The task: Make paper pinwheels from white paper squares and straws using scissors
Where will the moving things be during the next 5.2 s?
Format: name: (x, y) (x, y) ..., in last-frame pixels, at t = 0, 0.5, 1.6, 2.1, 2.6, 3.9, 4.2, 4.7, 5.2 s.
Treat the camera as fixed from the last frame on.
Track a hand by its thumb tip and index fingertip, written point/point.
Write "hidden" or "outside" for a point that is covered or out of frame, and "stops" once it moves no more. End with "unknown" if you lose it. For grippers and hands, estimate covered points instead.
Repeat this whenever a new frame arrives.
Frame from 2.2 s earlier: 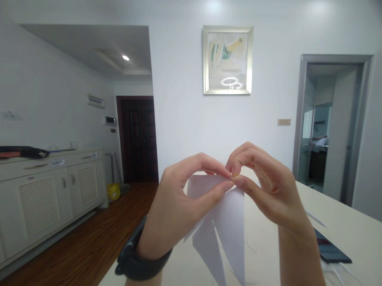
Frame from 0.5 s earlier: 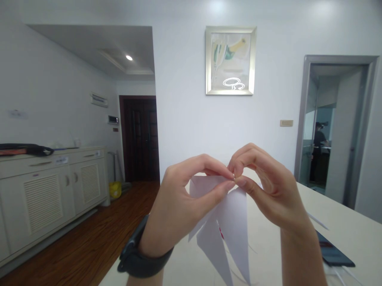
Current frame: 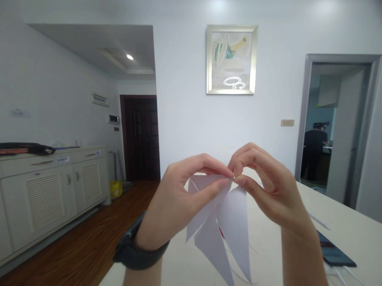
white paper square with diagonal cuts: (221, 219) (225, 224) (229, 233) (230, 229) (225, 230) (224, 208) (223, 207) (219, 205) (222, 203)
left hand: (228, 179)/(233, 179) (228, 184)/(229, 185) (229, 186)/(224, 188) (232, 191)/(227, 186) (232, 198)/(229, 186) (197, 181)/(200, 178) (196, 180)/(198, 178) (192, 178)/(194, 175) (197, 173)/(201, 164)
right hand: (236, 178)/(234, 179) (235, 181)/(236, 184) (231, 179)/(232, 186) (231, 180)/(232, 185) (234, 180)/(235, 185) (240, 169)/(240, 175) (240, 170)/(238, 174) (238, 169)/(237, 174) (232, 170)/(231, 175)

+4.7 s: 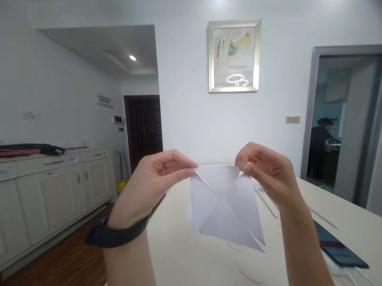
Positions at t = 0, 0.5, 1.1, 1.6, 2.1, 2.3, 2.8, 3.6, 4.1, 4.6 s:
white paper square with diagonal cuts: (223, 200) (226, 198) (225, 195) (221, 198) (220, 198) (220, 198) (207, 190) (202, 198) (203, 197) (205, 194)
red-handled scissors: hidden (235, 223) (235, 223) (235, 223) (235, 223) (235, 223) (235, 223) (228, 220) (235, 177) (265, 149)
left hand: (196, 173)/(198, 170) (200, 168)/(204, 160) (225, 170)/(225, 166) (221, 171)/(224, 172) (225, 169)/(227, 171) (225, 169)/(227, 170) (218, 163)/(220, 167) (213, 161)/(214, 163) (215, 160)/(215, 162) (219, 167)/(221, 168)
right hand: (242, 164)/(241, 169) (236, 165)/(235, 169) (230, 166)/(230, 167) (229, 166)/(227, 166) (229, 172)/(231, 169) (230, 171)/(231, 171) (224, 195)/(225, 196) (231, 221)/(232, 220) (236, 185)/(234, 182) (228, 162)/(240, 158)

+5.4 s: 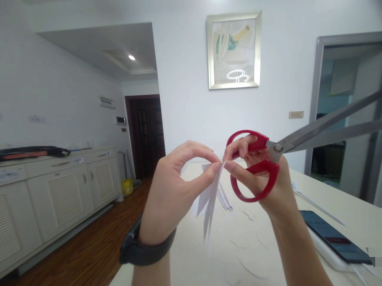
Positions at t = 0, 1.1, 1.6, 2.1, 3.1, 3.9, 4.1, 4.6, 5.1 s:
white paper square with diagonal cuts: (211, 194) (203, 198) (198, 199) (196, 199) (196, 200) (197, 202) (196, 203) (196, 199) (196, 210)
left hand: (217, 165)/(219, 167) (218, 161)/(220, 160) (216, 161)/(217, 160) (212, 162)/(216, 158) (215, 161)/(216, 159) (216, 161)/(215, 158) (215, 160)/(215, 157) (215, 158)/(217, 154) (217, 159)/(215, 163)
right hand: (228, 163)/(241, 160) (229, 175)/(232, 168) (230, 175)/(234, 169) (234, 174)/(238, 170) (226, 171)/(234, 168) (229, 173)/(233, 168) (230, 174)/(235, 169) (230, 172)/(238, 170) (229, 162)/(243, 170)

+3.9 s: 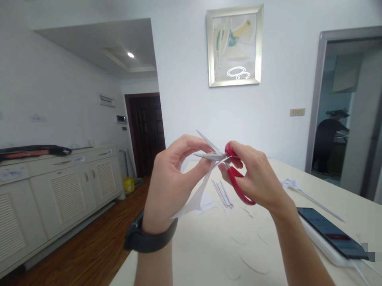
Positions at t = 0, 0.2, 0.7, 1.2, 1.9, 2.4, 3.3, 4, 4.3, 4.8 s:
white paper square with diagonal cuts: (196, 197) (195, 197) (195, 195) (195, 204) (219, 189) (212, 175) (218, 172) (219, 176) (216, 179) (214, 185)
red-handled scissors: (228, 160) (228, 159) (228, 159) (234, 155) (243, 153) (243, 157) (254, 147) (251, 150) (249, 152) (249, 153)
left hand: (214, 158)/(214, 155) (213, 157)/(214, 154) (213, 155)/(216, 151) (215, 156)/(213, 160) (218, 161)/(217, 157) (208, 156)/(210, 155) (207, 159)/(206, 159) (208, 160)/(207, 159) (213, 161)/(207, 148) (212, 164)/(213, 161)
right hand: (228, 170)/(232, 165) (229, 171)/(233, 166) (228, 169)/(236, 167) (227, 159)/(241, 167) (231, 161)/(231, 166) (231, 176)/(233, 171) (239, 158)/(243, 163) (237, 162)/(241, 164) (236, 163)/(241, 165) (235, 167)/(240, 169)

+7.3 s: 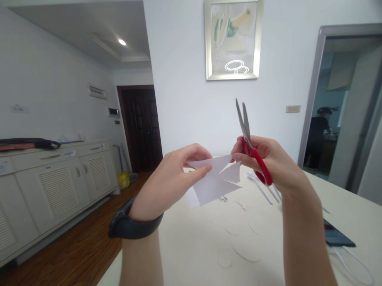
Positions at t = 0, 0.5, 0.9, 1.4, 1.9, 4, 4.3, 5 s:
white paper square with diagonal cuts: (215, 177) (218, 182) (217, 180) (214, 197) (211, 199) (218, 205) (217, 206) (214, 217)
left hand: (211, 164)/(214, 165) (205, 158)/(212, 165) (208, 160)/(211, 164) (222, 167)/(223, 174) (221, 164)/(222, 172) (216, 184)/(217, 184) (216, 187)/(217, 187) (214, 198)/(216, 198)
right hand: (235, 156)/(237, 160) (235, 157)/(236, 161) (236, 157)/(236, 160) (225, 165)/(226, 167) (228, 165)/(228, 167) unknown

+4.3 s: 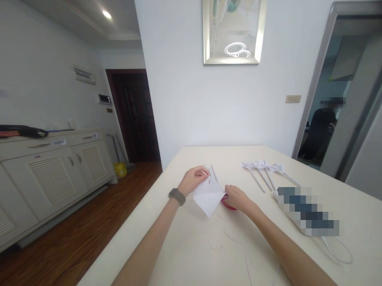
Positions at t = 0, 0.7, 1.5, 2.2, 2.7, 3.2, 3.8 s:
white paper square with diagonal cuts: (209, 195) (206, 205) (209, 207) stops
left hand: (208, 176)/(209, 176) (207, 187)/(209, 186) (209, 191)/(211, 191) (208, 192)/(212, 192) (208, 192)/(211, 192) (211, 191)/(212, 191) (211, 190)/(211, 191)

